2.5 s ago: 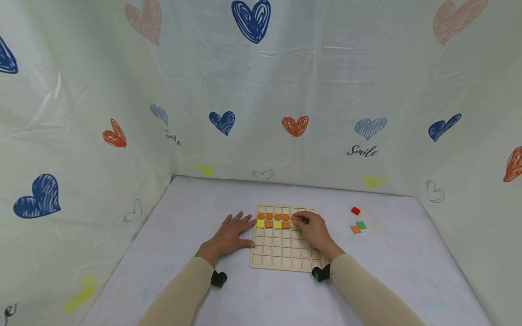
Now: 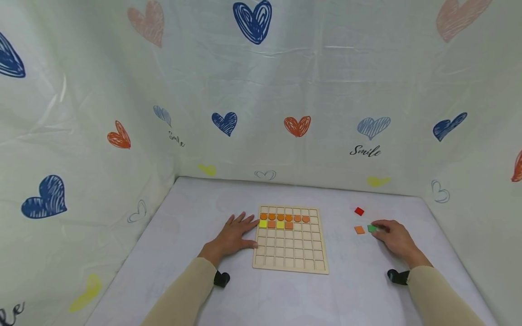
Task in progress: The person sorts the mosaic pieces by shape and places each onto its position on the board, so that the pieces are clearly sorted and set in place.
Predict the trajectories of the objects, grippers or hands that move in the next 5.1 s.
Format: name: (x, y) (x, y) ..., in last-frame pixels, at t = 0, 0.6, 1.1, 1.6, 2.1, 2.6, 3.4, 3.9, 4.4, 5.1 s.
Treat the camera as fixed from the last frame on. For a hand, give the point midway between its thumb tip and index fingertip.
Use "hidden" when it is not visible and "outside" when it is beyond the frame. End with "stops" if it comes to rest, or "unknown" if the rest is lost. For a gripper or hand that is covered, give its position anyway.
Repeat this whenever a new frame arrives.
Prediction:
green square tile: (372, 228) (374, 226) (375, 229) (371, 228) (366, 226) (359, 223) (349, 222) (342, 220) (330, 221) (308, 222)
right hand: (375, 231) (377, 230) (380, 231) (377, 231) (369, 229) (363, 227) (351, 224) (345, 223) (332, 222) (309, 224)

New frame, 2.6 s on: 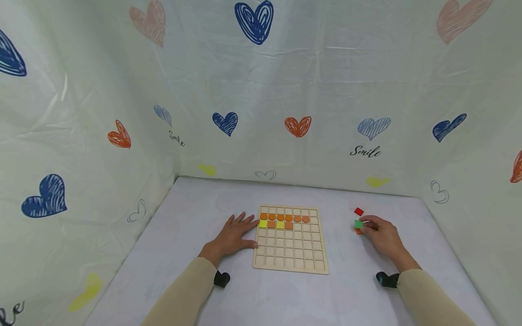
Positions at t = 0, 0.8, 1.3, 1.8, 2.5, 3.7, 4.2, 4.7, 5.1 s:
green square tile: (359, 224) (349, 222) (342, 220) (330, 221) (308, 222) (298, 226) stops
right hand: (362, 227) (351, 225) (344, 223) (332, 222) (309, 224) (298, 228) (299, 228) (300, 226) (304, 223)

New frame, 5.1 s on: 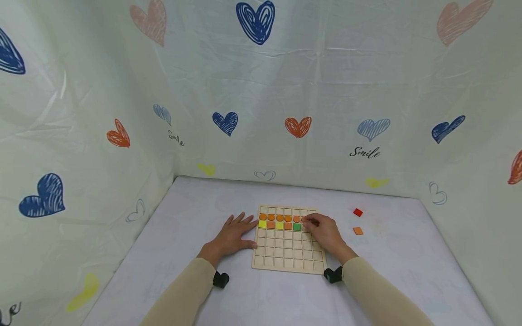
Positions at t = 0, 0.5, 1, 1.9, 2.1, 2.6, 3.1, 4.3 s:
orange square tile: (358, 231) (358, 231) (357, 231) (354, 232) (355, 232) (355, 232) (355, 230) (347, 226)
right hand: (303, 223) (322, 219) (350, 225) (355, 234) (356, 235) (356, 236) (357, 233) (348, 228)

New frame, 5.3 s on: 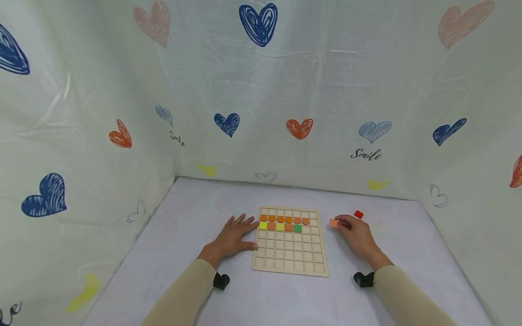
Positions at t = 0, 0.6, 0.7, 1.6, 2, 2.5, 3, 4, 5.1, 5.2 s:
orange square tile: (334, 224) (323, 223) (321, 223) (308, 227) stops
right hand: (335, 225) (325, 225) (323, 225) (310, 230) (308, 231) (308, 231) (307, 231) (317, 225) (358, 214) (360, 214)

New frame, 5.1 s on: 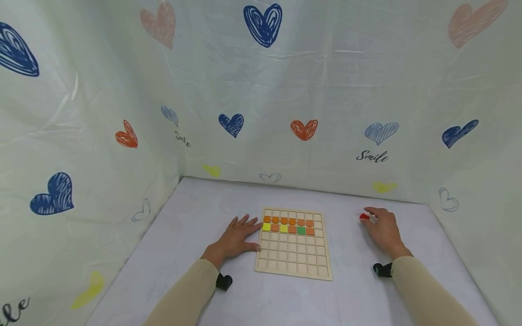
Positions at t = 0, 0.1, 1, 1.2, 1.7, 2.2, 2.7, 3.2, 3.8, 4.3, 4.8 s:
red square tile: (364, 216) (364, 216) (363, 218) (361, 219) (362, 218) (364, 219) (358, 218) (351, 217) (343, 218) (334, 222) (325, 227)
right hand: (364, 217) (365, 217) (365, 222) (364, 223) (364, 221) (367, 222) (360, 220) (354, 219) (345, 220) (336, 224) (325, 229)

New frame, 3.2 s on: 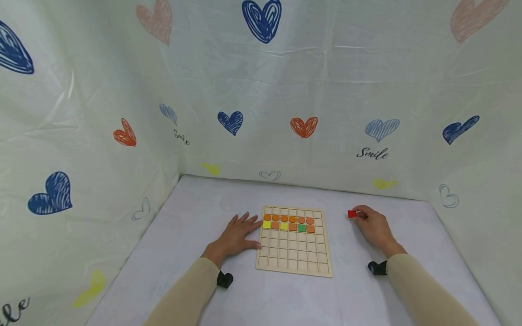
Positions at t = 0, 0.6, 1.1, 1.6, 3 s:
red square tile: (352, 214) (343, 216) (334, 219) (325, 224) (319, 229)
right hand: (354, 216) (345, 218) (336, 221) (326, 226) (320, 232)

